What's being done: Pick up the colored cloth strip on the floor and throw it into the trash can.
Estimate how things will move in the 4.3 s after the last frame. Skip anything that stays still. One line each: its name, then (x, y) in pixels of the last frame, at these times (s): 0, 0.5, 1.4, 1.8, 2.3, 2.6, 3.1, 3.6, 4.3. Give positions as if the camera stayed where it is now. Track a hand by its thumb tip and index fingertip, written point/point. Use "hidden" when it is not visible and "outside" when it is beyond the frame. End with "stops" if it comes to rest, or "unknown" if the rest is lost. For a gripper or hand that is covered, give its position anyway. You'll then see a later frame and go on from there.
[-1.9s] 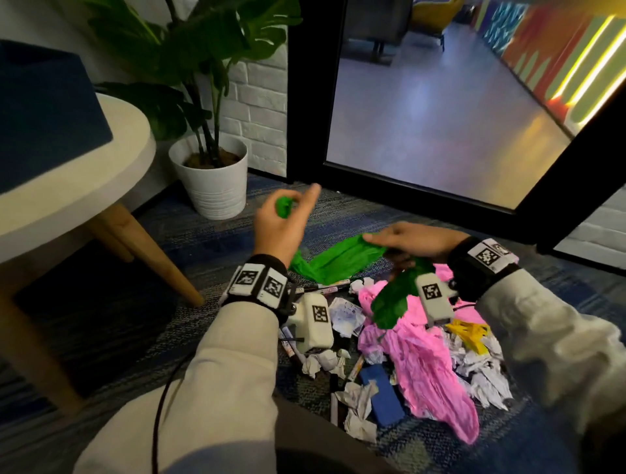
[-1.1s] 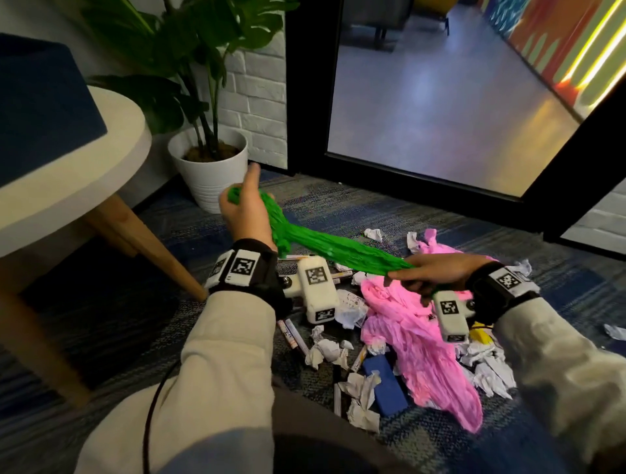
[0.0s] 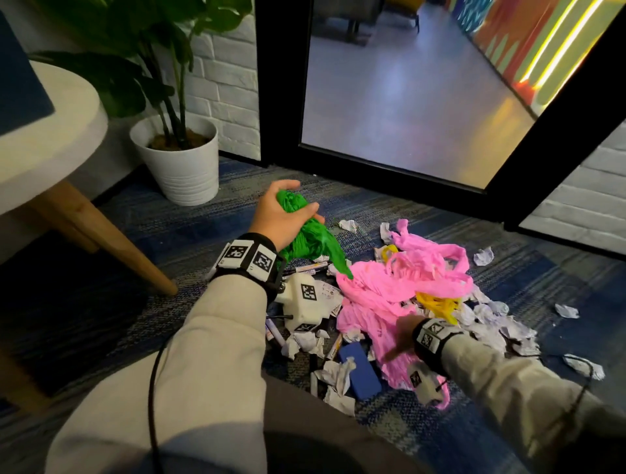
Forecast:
green cloth strip: (311, 237) (300, 238) (314, 185) (291, 210) (267, 184) (259, 182) (292, 197) (299, 207) (268, 243)
pink cloth strip: (386, 298) (392, 285) (354, 192) (321, 193) (300, 208) (296, 216) (337, 234) (337, 243) (295, 226)
left hand: (316, 210)/(303, 191) (309, 206)/(294, 189) (366, 205)/(342, 163) (301, 145)/(299, 146) (312, 181)/(277, 168) (304, 169)/(267, 156) (310, 220)/(315, 168) (333, 217)/(325, 213) (272, 163)/(259, 184)
right hand: (383, 361)/(407, 345) (408, 244)/(413, 249) (312, 108)/(301, 96) (316, 161)/(319, 135) (303, 222)/(291, 215) (292, 261)/(288, 239) (358, 253)/(345, 243) (328, 197)/(326, 196) (321, 301)/(325, 314)

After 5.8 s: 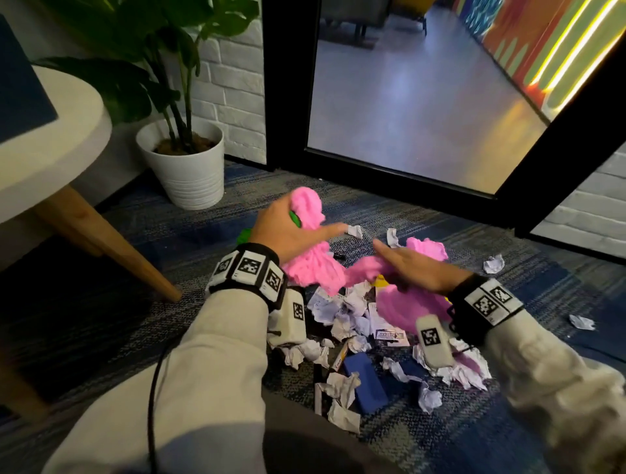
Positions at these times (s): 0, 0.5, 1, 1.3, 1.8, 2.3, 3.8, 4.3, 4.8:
green cloth strip: (294, 219) (288, 203) (233, 191) (300, 219) (303, 209) (272, 242) hidden hidden hidden
pink cloth strip: (323, 264) (328, 241) (308, 231) (327, 261) (351, 243) (322, 196) outside outside outside
left hand: (351, 227)/(314, 213) (337, 203)/(327, 199) (275, 166)/(239, 173) (352, 234)/(319, 202) (346, 217)/(338, 214) (297, 155)/(274, 154) unknown
right hand: (371, 241)/(371, 282) (345, 204)/(349, 232) (358, 320)/(372, 326) (386, 260)/(382, 272) (358, 205)/(353, 190) (334, 231)/(327, 204) outside outside unknown

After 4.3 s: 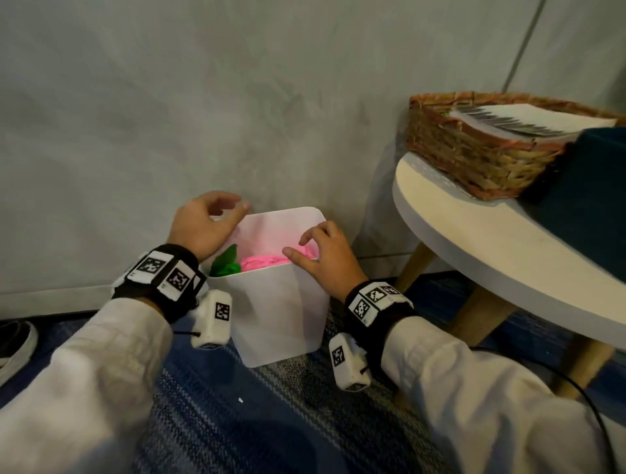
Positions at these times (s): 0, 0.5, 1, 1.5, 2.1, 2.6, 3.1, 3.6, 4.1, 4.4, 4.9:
left hand: (247, 205)/(242, 204) (277, 185)/(255, 164) unknown
right hand: (285, 252)/(301, 248) (347, 197)/(350, 192) unknown

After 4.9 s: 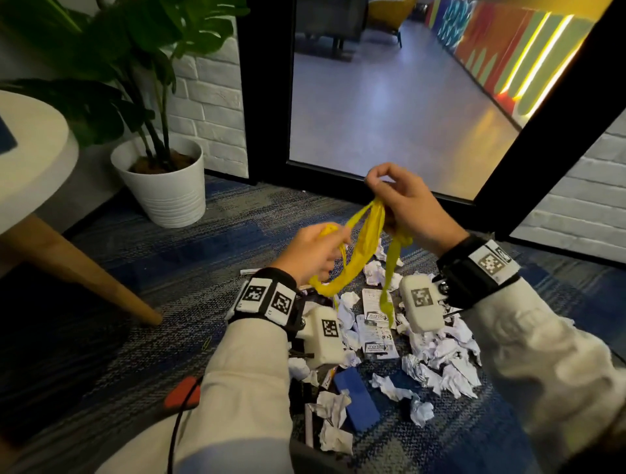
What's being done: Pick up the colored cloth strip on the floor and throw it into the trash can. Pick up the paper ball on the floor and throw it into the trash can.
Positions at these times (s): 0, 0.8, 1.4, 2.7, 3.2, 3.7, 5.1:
yellow cloth strip: (364, 249) (292, 247) (286, 281) hidden hidden hidden hidden
left hand: (347, 231)/(347, 246) (279, 184)/(282, 208) (315, 226)/(307, 226) unknown
right hand: (369, 178)/(370, 185) (319, 272)/(325, 296) (309, 224)/(297, 180) unknown

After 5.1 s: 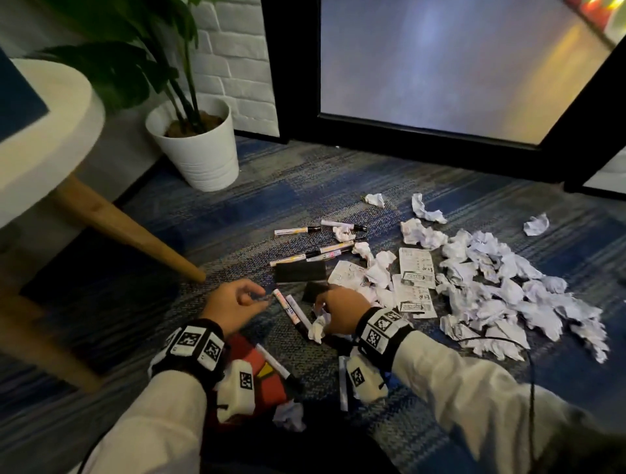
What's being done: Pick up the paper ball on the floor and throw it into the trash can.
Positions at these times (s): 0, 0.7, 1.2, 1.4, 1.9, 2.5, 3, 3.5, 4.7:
small wad of white paper balls: (323, 309) (318, 283) (299, 290) (295, 295) (318, 325) (312, 294) (321, 319) (292, 302) (349, 289)
large wad of white paper balls: (364, 360) (364, 360) (364, 360) (364, 360) (364, 360) (364, 360) (364, 360) (368, 342) (426, 346)
left hand: (265, 306)/(261, 300) (314, 274)/(319, 281) (282, 277)/(293, 285) (308, 274)/(295, 293) (342, 322)/(320, 326) (326, 299)/(310, 293) (328, 290)/(328, 308) (309, 296)/(299, 318) (364, 292)/(365, 291)
right hand: (325, 329)/(320, 314) (320, 267)/(322, 279) (361, 308)/(363, 289) (371, 287)/(381, 289) (384, 275)/(394, 258) (380, 267)/(406, 280) (407, 342)/(411, 334) (362, 355)/(375, 344) (419, 317)/(433, 340)

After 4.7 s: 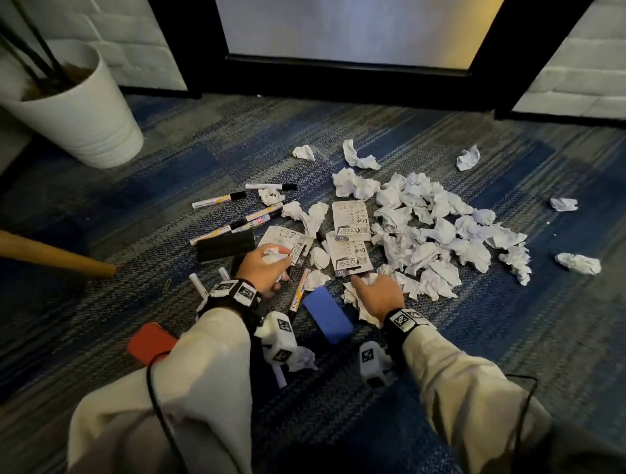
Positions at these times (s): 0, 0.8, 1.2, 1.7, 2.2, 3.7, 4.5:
large wad of white paper balls: (362, 301) outside hidden hidden outside hidden hidden
right hand: (352, 274)/(368, 295) outside unknown

